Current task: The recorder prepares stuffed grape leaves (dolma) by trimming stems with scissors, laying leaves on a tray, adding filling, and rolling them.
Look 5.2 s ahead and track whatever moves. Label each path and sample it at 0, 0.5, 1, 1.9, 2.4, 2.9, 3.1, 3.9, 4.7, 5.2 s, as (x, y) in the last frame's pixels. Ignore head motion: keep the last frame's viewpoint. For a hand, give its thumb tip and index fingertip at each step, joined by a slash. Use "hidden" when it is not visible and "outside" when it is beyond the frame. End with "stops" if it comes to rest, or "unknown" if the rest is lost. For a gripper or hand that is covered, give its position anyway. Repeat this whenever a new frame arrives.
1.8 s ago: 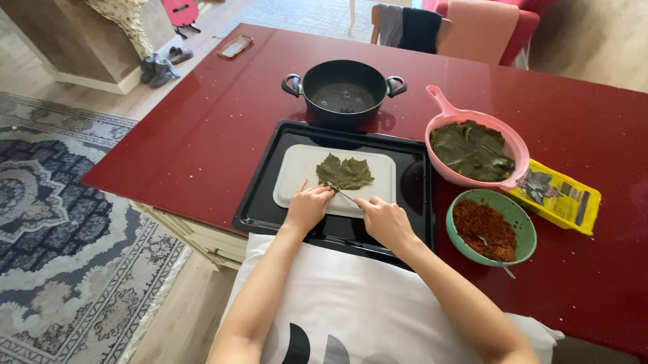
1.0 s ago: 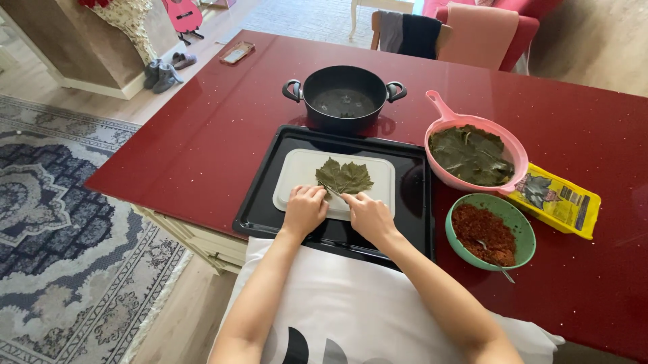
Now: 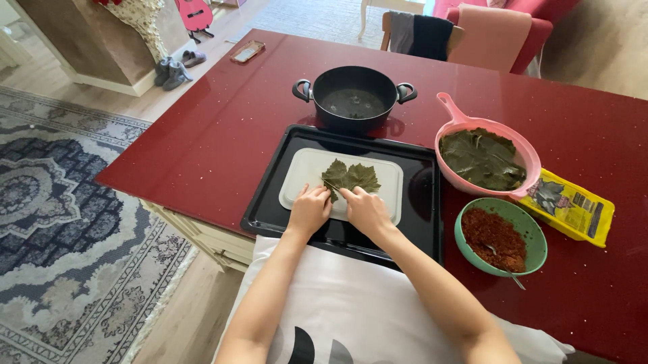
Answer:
knife with blue handle: (341, 191) (348, 170) (374, 139) (377, 83) (377, 92) (370, 138) (376, 158) (375, 161) (382, 162) (385, 137)
grape leaf: (350, 177) (344, 176) (352, 177) (352, 177) (352, 177) (352, 177) (350, 171) (353, 172) (352, 166) (354, 149)
small grape leaf scrap: hidden hidden (345, 148) (355, 98) (352, 111) stops
left hand: (329, 201)/(330, 192) (328, 184)/(328, 183) (334, 146)/(338, 147) (333, 100)/(328, 84) (335, 113)/(339, 99) (335, 158)/(327, 156) (338, 173)/(318, 169) (336, 171)/(332, 168) (343, 169)/(336, 155) (347, 158)/(337, 140)
right hand: (350, 203)/(341, 189) (350, 180)/(354, 175) (353, 151)/(367, 153) (369, 96)/(375, 95) (371, 104)/(374, 101) (366, 150)/(374, 148) (369, 175)/(382, 172) (366, 179)/(380, 172) (363, 167)/(363, 167) (367, 151)/(379, 152)

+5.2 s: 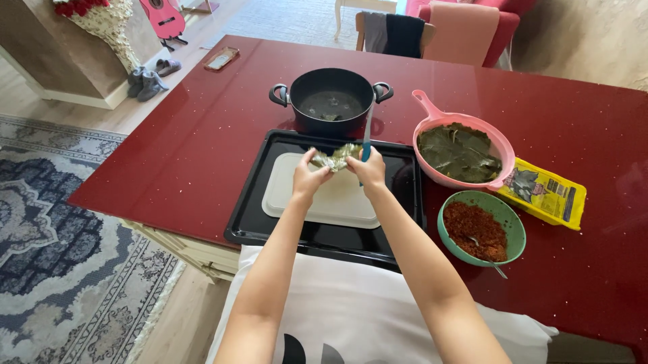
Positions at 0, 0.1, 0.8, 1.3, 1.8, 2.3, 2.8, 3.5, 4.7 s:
knife with blue handle: (367, 143) (365, 152) (368, 168) (393, 178) (395, 187) (399, 191) stops
grape leaf: (335, 158) (338, 168) (338, 181) (341, 180) (342, 183) (335, 186) stops
green bowl of filling: (482, 227) (482, 227) (482, 227) (482, 227) (482, 227) (496, 235) (484, 230) (303, 152) (280, 150)
metal spoon: (488, 258) (488, 258) (488, 258) (488, 258) (488, 258) hidden hidden (317, 177) (310, 162)
left hand: (328, 168)/(317, 149) (331, 177)/(320, 165) (325, 193)/(315, 177) (324, 198)/(328, 182) (330, 202)/(334, 182) (432, 205)/(423, 203) (447, 219)/(446, 221) (273, 160)/(275, 156) (250, 159)/(250, 158)
right hand: (348, 158)/(360, 159) (350, 169)/(362, 170) (362, 179)/(373, 178) (392, 191)/(400, 178) (391, 198)/(401, 192) (470, 211)/(478, 209) (469, 215)/(474, 211) (315, 192)/(325, 167) (315, 146)/(319, 158)

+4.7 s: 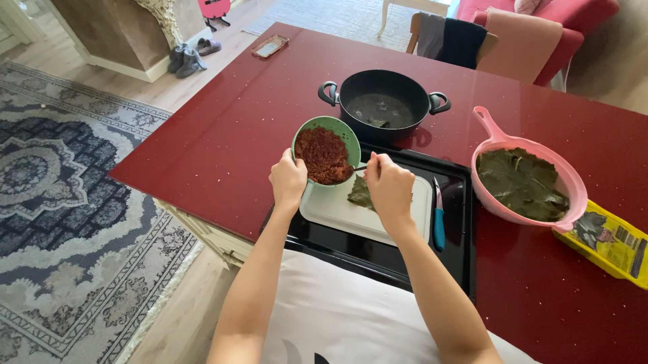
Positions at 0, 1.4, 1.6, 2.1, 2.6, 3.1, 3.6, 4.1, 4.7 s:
green bowl of filling: (326, 151) (323, 149) (325, 150) (326, 152) (327, 152) (326, 154) (325, 150) (293, 145) (255, 155)
metal spoon: (358, 169) (358, 165) (358, 168) (359, 164) (354, 173) (356, 178) (359, 174) (385, 167) (400, 189)
left hand: (297, 157)/(295, 155) (292, 155)/(293, 153) (294, 155)/(294, 155) (295, 156)/(294, 155) (295, 156)/(295, 155) (297, 156)/(295, 155) (294, 156)/(294, 155) (264, 155)/(264, 154) (232, 172)/(237, 177)
right hand: (370, 155)/(371, 166) (374, 159)/(367, 162) (382, 160)/(371, 166) (374, 163)/(370, 163) (364, 177)/(362, 175) (371, 173)/(363, 177) (382, 171)/(373, 175) (418, 168)/(407, 172) (431, 185)/(421, 193)

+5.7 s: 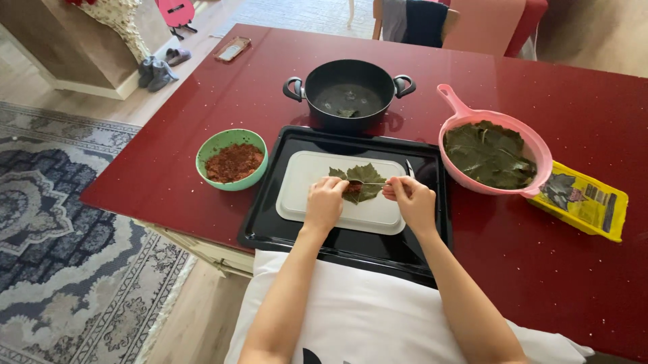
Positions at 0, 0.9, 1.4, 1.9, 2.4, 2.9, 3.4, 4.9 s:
metal spoon: (377, 184) (389, 187) (389, 187) (392, 176) (292, 151) (262, 150) (268, 152) (387, 180)
left hand: (340, 191)/(346, 181) (344, 191)/(345, 185) (339, 191)/(341, 184) (333, 191)/(334, 184) (245, 179)/(238, 175) (231, 180)/(220, 175) (217, 174)/(199, 175) (340, 190)/(339, 185)
right hand: (393, 178)/(387, 182) (413, 177)/(406, 184) (415, 176)/(408, 181) (415, 167)/(408, 175) (310, 135)/(304, 142) (255, 137)/(259, 144) (277, 135)/(274, 144) (407, 176)/(400, 180)

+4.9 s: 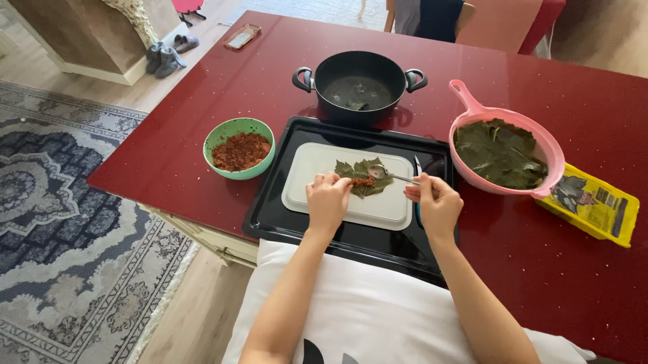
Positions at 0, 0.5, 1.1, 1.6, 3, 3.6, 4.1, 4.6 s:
metal spoon: (399, 178) (280, 147) (274, 152) stops
left hand: (351, 187)/(350, 181) (306, 180)/(301, 177) (319, 180)/(317, 178) (359, 186)/(357, 173) (354, 183)/(354, 176) stops
right hand: (421, 176)/(413, 179) (292, 139)/(288, 142) (321, 150)/(323, 140) (368, 186)/(378, 170) (370, 185)/(374, 174) (370, 182)/(373, 177) (370, 182)/(376, 174) (363, 184)/(364, 178)

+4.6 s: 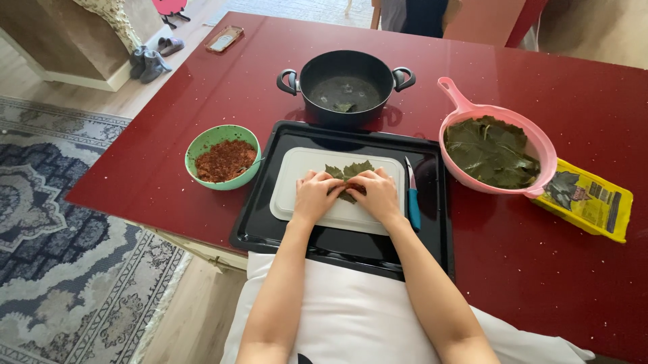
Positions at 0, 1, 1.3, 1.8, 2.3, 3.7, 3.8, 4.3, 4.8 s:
left hand: (342, 188)/(341, 184) (343, 192)/(343, 181) (343, 193)/(343, 183) (343, 192)/(342, 184) (325, 183)/(314, 178) (334, 187)/(326, 173) (335, 189)/(329, 174) (339, 185)/(336, 176) (336, 183)/(336, 172)
right hand: (349, 190)/(350, 183) (354, 189)/(354, 185) (357, 186)/(358, 181) (357, 189)/(358, 182) (377, 179)/(382, 178) (369, 178)/(376, 177) (366, 178)/(374, 176) (356, 182)/(365, 179) (366, 184)/(364, 173)

